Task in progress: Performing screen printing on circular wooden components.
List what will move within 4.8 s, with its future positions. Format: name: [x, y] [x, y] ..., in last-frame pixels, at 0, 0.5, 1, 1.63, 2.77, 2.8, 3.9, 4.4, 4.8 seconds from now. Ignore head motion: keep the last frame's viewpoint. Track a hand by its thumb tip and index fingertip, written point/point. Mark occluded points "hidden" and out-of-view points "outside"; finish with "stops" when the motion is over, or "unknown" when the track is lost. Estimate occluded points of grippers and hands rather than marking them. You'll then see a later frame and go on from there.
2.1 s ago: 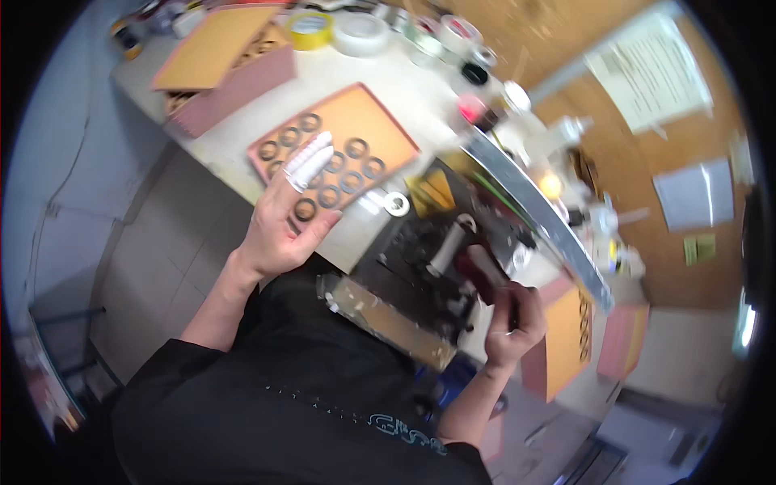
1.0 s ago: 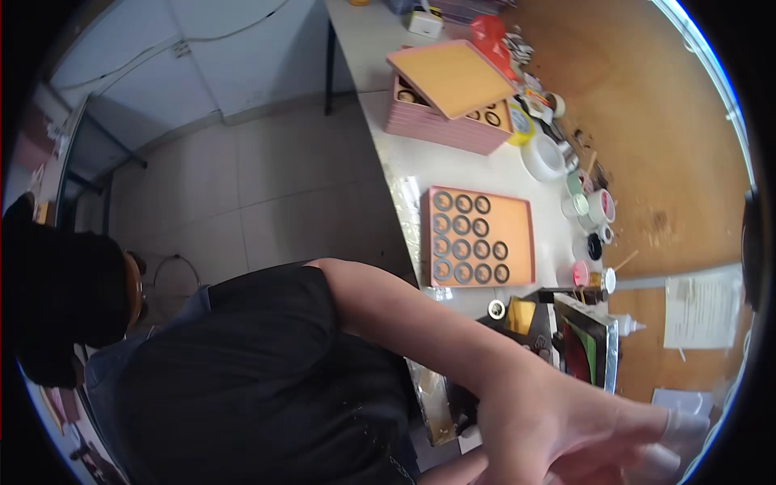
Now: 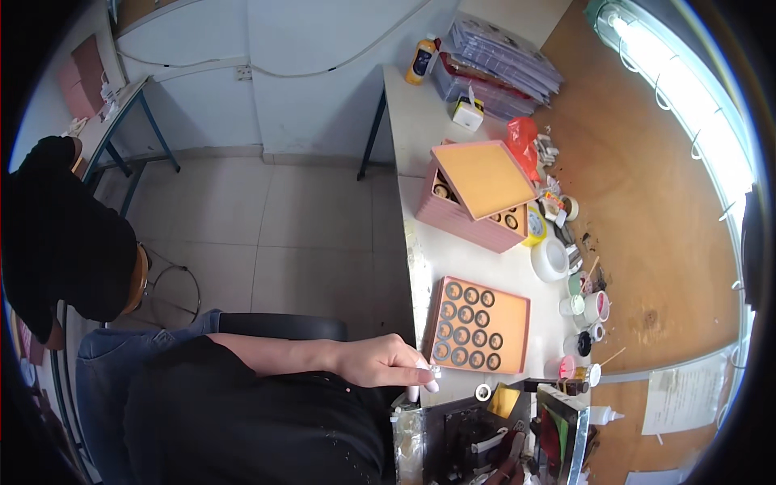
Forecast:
red wiping pad with white grip: hidden hidden [477, 455] [489, 448] [430, 470] [430, 470] [414, 468] [417, 478] outside
left hand: [416, 386]/[432, 386] outside/[606, 461] outside [470, 458]/[499, 444] [446, 469]/[485, 456] [447, 469]/[485, 456] [465, 446]/[493, 438] [461, 453]/[486, 448] [463, 460]/[491, 455]
right hand: [515, 460]/[516, 458] [497, 467]/[502, 465] [488, 468]/[494, 465] [482, 467]/[484, 462] outside outside outside/[414, 482] outside outside

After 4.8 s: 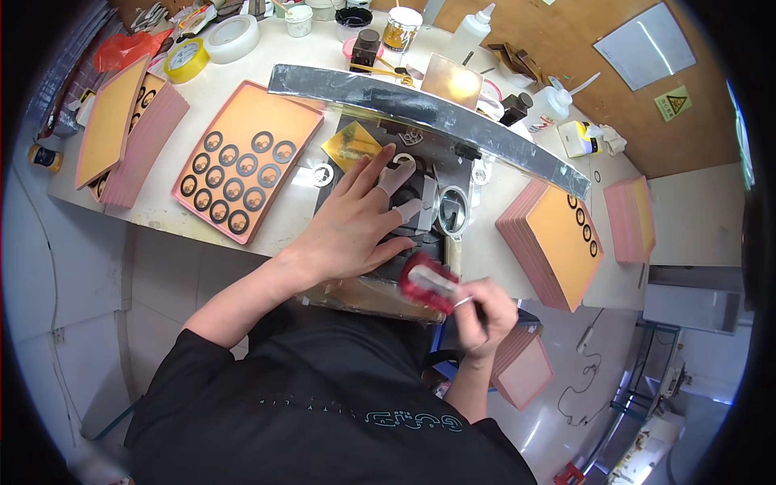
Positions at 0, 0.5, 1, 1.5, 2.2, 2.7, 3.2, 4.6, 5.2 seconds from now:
red wiping pad with white grip: [429, 283] [389, 211] [369, 282] [370, 291] stops
hinged aluminium printing screen: [434, 119] [434, 119] [434, 119] [434, 119] [434, 119] [392, 200] [388, 197] [430, 126] [430, 126]
black ring component: [406, 201] [406, 201] [406, 201] [406, 201] [406, 201] [406, 201] [406, 201] [406, 201] [515, 201]
thin metal pick: hidden hidden [400, 333] hidden hidden [496, 191] [467, 254] hidden hidden
left hand: [402, 238]/[413, 200] [305, 231]/[309, 188] [327, 241]/[336, 203] [395, 250]/[407, 210] [417, 272]/[424, 226] [271, 255]/[304, 198] [295, 265]/[325, 245] [205, 152]/[209, 143] [200, 150]/[208, 138]
right hand: [451, 295]/[450, 290] [429, 221]/[427, 215] [400, 286]/[393, 278] [497, 268]/[498, 264] [503, 258]/[501, 259] [497, 159]/[500, 138] [469, 217]/[451, 199] [424, 222]/[423, 186] [512, 214]/[520, 194]

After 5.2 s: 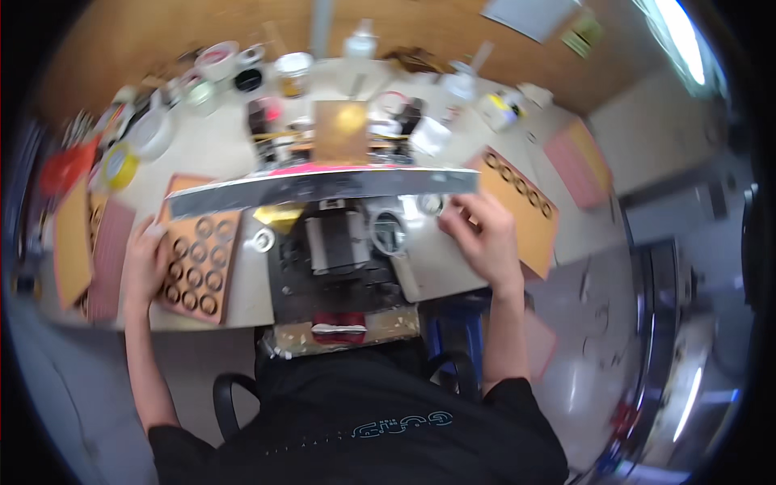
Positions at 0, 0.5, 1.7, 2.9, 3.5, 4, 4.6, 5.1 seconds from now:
red wiping pad with white grip: [338, 327] [338, 327] [338, 327] [340, 258] [336, 243] [359, 327] stops
hinged aluminium printing screen: [323, 188] [323, 188] [323, 188] [323, 188] [323, 188] [336, 240] stops
small ink-covered squeegee: hidden hidden hidden hidden hidden [336, 201] [338, 226] [354, 209]
black ring component: [450, 209] [496, 182] hidden [494, 180] stops
thin metal pick: hidden hidden [456, 269] hidden hidden hidden [414, 262] [418, 253]
left hand: [163, 240]/[167, 228] [152, 234]/[152, 214] [345, 271]/[345, 256] [205, 315]/[181, 277] [250, 353]/[216, 300] [252, 334]/[261, 284] [272, 328]/[289, 306] [262, 334]/[277, 308]
right hand: [454, 220]/[456, 198] [505, 192]/[512, 182] [458, 255]/[460, 259] [378, 247]/[370, 243] [373, 252]/[366, 243] [456, 222]/[456, 210] [403, 230]/[382, 220] [418, 227]/[396, 215]

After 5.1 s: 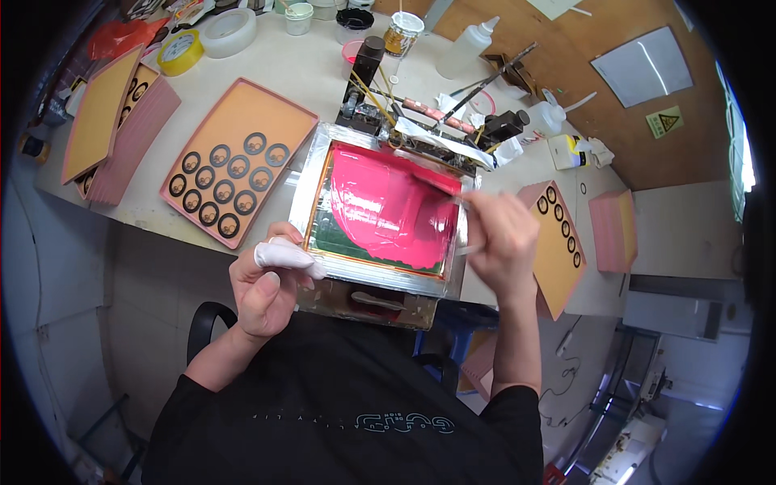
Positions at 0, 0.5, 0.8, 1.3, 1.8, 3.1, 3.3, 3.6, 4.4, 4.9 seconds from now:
hinged aluminium printing screen: [388, 210] [429, 151] stops
black ring component: hidden [395, 214] [395, 214] [395, 214] hidden [551, 222] [550, 222] [547, 223] [547, 220] [551, 225]
black ring component: [255, 143] [252, 143] [251, 143] [222, 115] [148, 179] [172, 171] [173, 168] [174, 167] [169, 164] [172, 173]
thin metal pick: [468, 250] [536, 134] hidden hidden hidden hidden hidden hidden hidden hidden
left hand: [281, 283]/[309, 259] [263, 116]/[277, 77] [252, 152]/[255, 141] [220, 125]/[227, 107] [144, 182]/[143, 155] [166, 176]/[167, 153] [165, 173]/[166, 152] [165, 172]/[166, 151] [161, 169]/[162, 148] [164, 176]/[166, 153]
right hand: [474, 225]/[461, 205] [528, 136]/[532, 118] [470, 227]/[481, 197] [422, 235]/[419, 198] [526, 235]/[539, 216] [539, 218]/[551, 221] [539, 217]/[550, 218] [542, 220]/[553, 221] [546, 233]/[556, 235] [530, 256]/[545, 250]

